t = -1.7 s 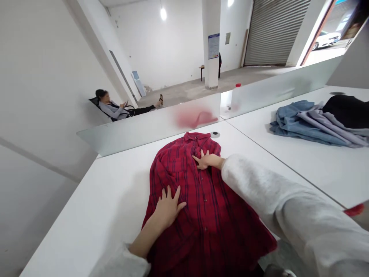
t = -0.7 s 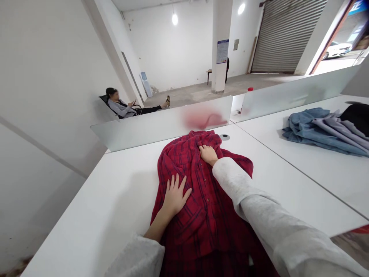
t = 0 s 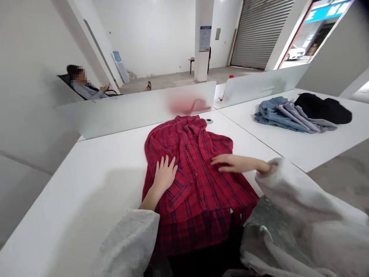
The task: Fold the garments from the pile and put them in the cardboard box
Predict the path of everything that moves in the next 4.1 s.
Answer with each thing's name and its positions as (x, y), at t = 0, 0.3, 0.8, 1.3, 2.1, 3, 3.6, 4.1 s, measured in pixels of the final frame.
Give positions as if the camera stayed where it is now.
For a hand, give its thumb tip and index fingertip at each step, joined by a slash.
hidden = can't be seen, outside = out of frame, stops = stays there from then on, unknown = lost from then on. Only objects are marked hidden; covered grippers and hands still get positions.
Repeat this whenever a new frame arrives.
red plaid shirt: (193, 177) (191, 175) (192, 173) (193, 171) (194, 166) (187, 159) (189, 163) (194, 172)
left hand: (176, 167)/(175, 158) (193, 179)/(197, 166) (200, 185)/(198, 186) (198, 187)/(203, 177) (198, 186)/(198, 186) (172, 157)/(182, 161) (187, 171)/(194, 167) (196, 187)/(199, 174)
right hand: (221, 170)/(211, 165) (229, 196)/(226, 176) (240, 185)/(232, 177) (262, 175)/(256, 178) (261, 166)/(255, 163) (223, 154)/(222, 154) (235, 148)/(227, 149) (247, 191)/(241, 166)

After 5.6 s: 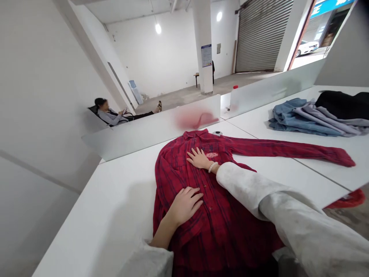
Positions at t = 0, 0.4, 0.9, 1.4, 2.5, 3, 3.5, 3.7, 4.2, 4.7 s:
red plaid shirt: (205, 192) (205, 197) (202, 195) (203, 194) (205, 194) (199, 187) (199, 182) (199, 182) (200, 181) (197, 181)
left hand: (202, 203)/(204, 197) (204, 206)/(210, 200) (202, 203)/(205, 203) (203, 206)/(207, 206) (219, 234)/(224, 213) (217, 234)/(225, 212) (214, 223)/(223, 213) (215, 221)/(215, 216) (177, 193)/(176, 208) (133, 235)/(127, 206)
right hand: (188, 160)/(187, 153) (198, 154)/(194, 153) (197, 155)/(191, 154) (192, 158)/(188, 156) (191, 142)/(189, 138) (194, 141)/(189, 136) (195, 140)/(192, 137) (196, 141)/(194, 136) (187, 146)/(188, 140) (187, 147)/(188, 140)

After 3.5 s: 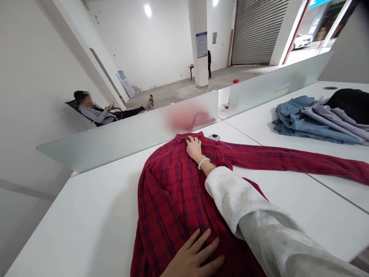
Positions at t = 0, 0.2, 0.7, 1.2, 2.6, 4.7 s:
red plaid shirt: (193, 204) (193, 204) (194, 204) (190, 210) (203, 190) (197, 194)
left hand: (213, 274)/(224, 258) (214, 275)/(214, 264) (158, 249)/(159, 261) outside (121, 185)/(121, 188) unknown
right hand: (188, 146)/(185, 141) (190, 146)/(188, 140) (179, 152)/(181, 145) (179, 153)/(181, 145) (172, 228)/(163, 208) (173, 227)/(164, 207)

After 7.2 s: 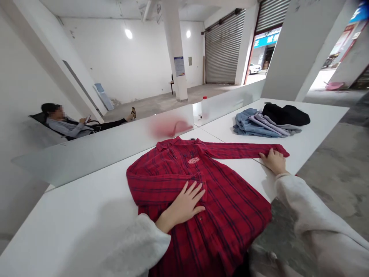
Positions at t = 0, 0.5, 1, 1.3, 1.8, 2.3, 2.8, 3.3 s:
red plaid shirt: (193, 196) (193, 200) (198, 205) (192, 203) (190, 202) (190, 201) (189, 202) (193, 199)
right hand: (263, 153)/(272, 151) (278, 140)/(284, 138) (228, 157)/(214, 148) (226, 164)/(217, 157) (210, 158)/(208, 152) (215, 154)/(212, 153) (216, 153)/(212, 151) (221, 157)/(217, 150)

